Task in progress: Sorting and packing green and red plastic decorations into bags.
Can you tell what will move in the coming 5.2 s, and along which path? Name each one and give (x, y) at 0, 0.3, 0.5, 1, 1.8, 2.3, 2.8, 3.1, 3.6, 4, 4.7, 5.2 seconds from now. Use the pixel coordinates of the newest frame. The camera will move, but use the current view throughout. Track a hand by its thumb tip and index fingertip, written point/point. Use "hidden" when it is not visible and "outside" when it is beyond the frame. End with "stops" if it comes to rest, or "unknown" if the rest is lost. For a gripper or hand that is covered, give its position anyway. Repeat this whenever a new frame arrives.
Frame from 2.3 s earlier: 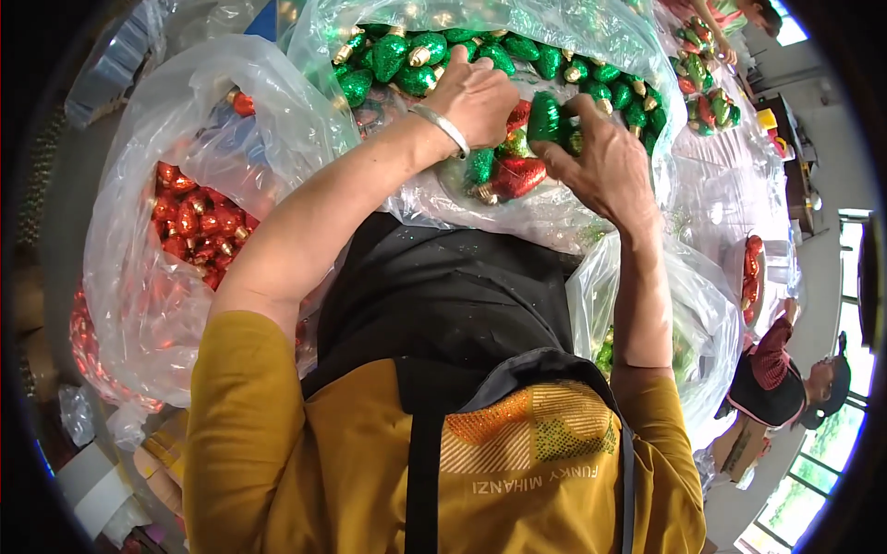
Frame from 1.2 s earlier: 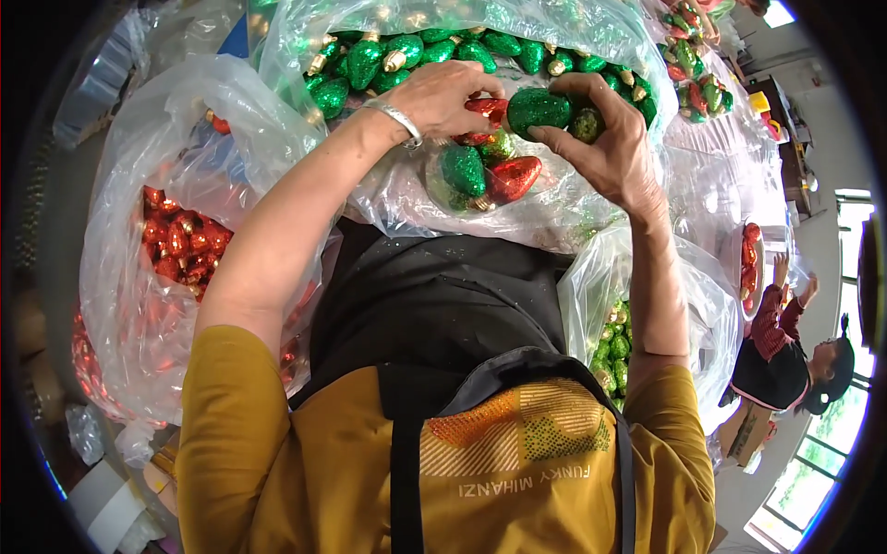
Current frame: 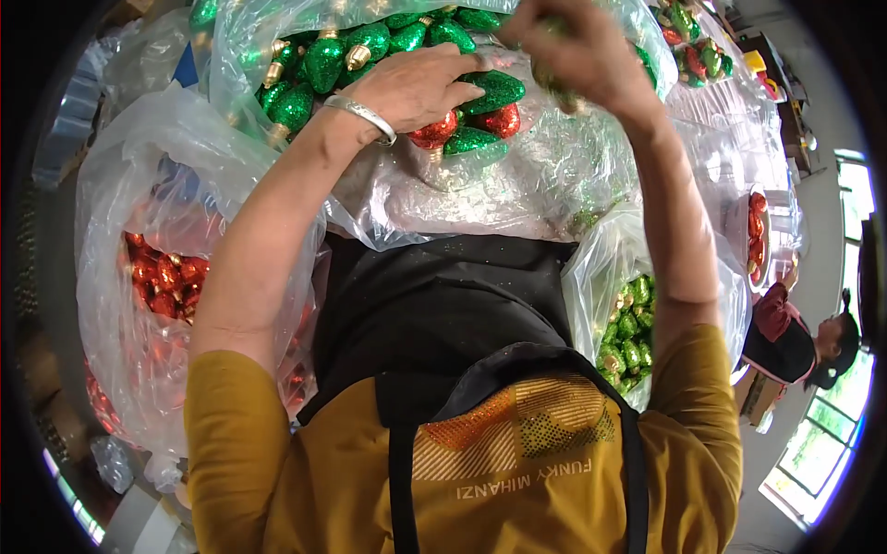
clear plastic tub of ornaments: (460, 141) (460, 141) (460, 141) (460, 141) (460, 141) (460, 141) (460, 141) (460, 141) (460, 141) (590, 169) (691, 82) (704, 90)
dark green glitter bulb ornament: (491, 91) hidden hidden hidden (495, 94) (518, 97) (518, 97) (518, 97) (518, 97) (701, 142) hidden hidden
lime green glitter bulb ornament: (557, 62) (476, 117) (475, 133) (507, 101) (506, 163) (506, 163) (506, 163) (506, 163) (506, 163) (717, 183) hidden hidden
red glitter bulb ornament: (434, 129) (433, 124) (436, 122) (439, 126) (445, 111) (436, 90) (432, 82) (428, 103) (526, 96) (617, 103) hidden hidden
left hand: (471, 93)/(472, 65) (464, 81)/(474, 56) (469, 84)/(483, 57) (477, 92)/(487, 65) (458, 74)/(468, 40) (423, 63)/(417, 41) (401, 72)/(402, 62) (412, 73)/(413, 54) (485, 104)/(485, 70) (516, 88)/(534, 43) (156, 173)/(157, 163) (227, 277)/(218, 274)
right hand: (506, 60)/(507, 42) (488, 58)/(487, 54) (477, 112)/(488, 72) (496, 121)/(510, 53) (470, 122)/(496, 108) (508, 107)/(517, 102) (436, 49)/(468, 66) (425, 66)/(466, 69) (511, 115)/(513, 99) (645, 176)/(658, 168) (712, 70)/(713, 73) (694, 158)/(709, 162)

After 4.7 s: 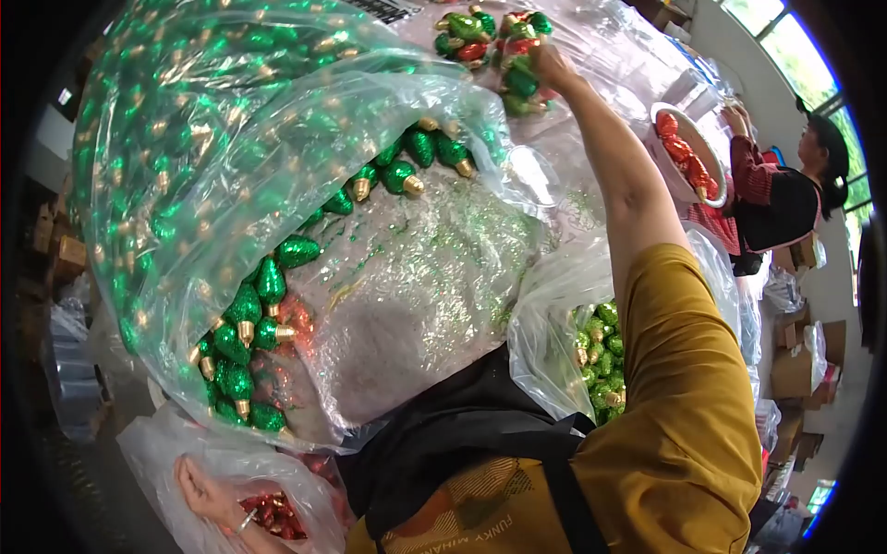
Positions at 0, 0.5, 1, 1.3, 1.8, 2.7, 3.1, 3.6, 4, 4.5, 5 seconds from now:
clear plastic tub: hidden (555, 163) (414, 300) (387, 320) (387, 320) (387, 320) (384, 310) (381, 316) (381, 375) (358, 392) (365, 374)
red glitter bulb ornament: hidden hidden hidden hidden hidden (284, 381) (381, 350) (358, 360) (364, 423) (340, 422) (343, 394)
dark green glitter bulb ornament: hidden hidden hidden hidden (267, 287) (195, 314) (372, 300) (371, 320) (392, 396) (373, 406) (387, 375)
lime green glitter bulb ornament: hidden hidden hidden hidden hidden (520, 293) (406, 330) (377, 312) (372, 378) (359, 385) hidden
left hand: (189, 463)/(185, 456) (285, 484)/(277, 484) (300, 461)/(293, 464) (273, 495)/(262, 489) (267, 320)/(256, 310) (246, 331)/(166, 324) (357, 327)/(333, 291) (355, 343)/(338, 319) (350, 397)/(348, 388) (326, 400)/(322, 390) (311, 395)/(307, 382)
right hand: (529, 52)/(533, 53) (564, 175)/(581, 163) (436, 361)/(435, 346) (572, 318)/(588, 308) (596, 319)/(606, 302) (487, 348)/(544, 272) (374, 328)/(367, 291) (416, 357)/(411, 343) (415, 385)/(414, 372) (342, 399)/(336, 383) (360, 355)/(357, 345)

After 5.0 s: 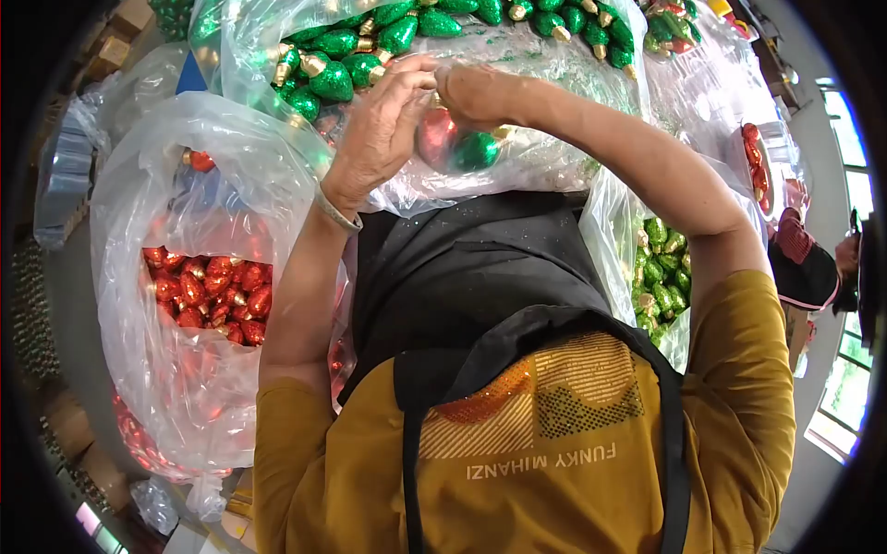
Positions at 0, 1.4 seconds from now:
clear plastic tub: (457, 136) (496, 143)
red glitter bulb ornament: (435, 134) (486, 123)
dark green glitter bulb ornament: (475, 151) (508, 163)
left hand: (425, 95)/(433, 78) (451, 152)/(468, 120)
right hand: (460, 119)/(458, 111) (698, 197)/(684, 191)

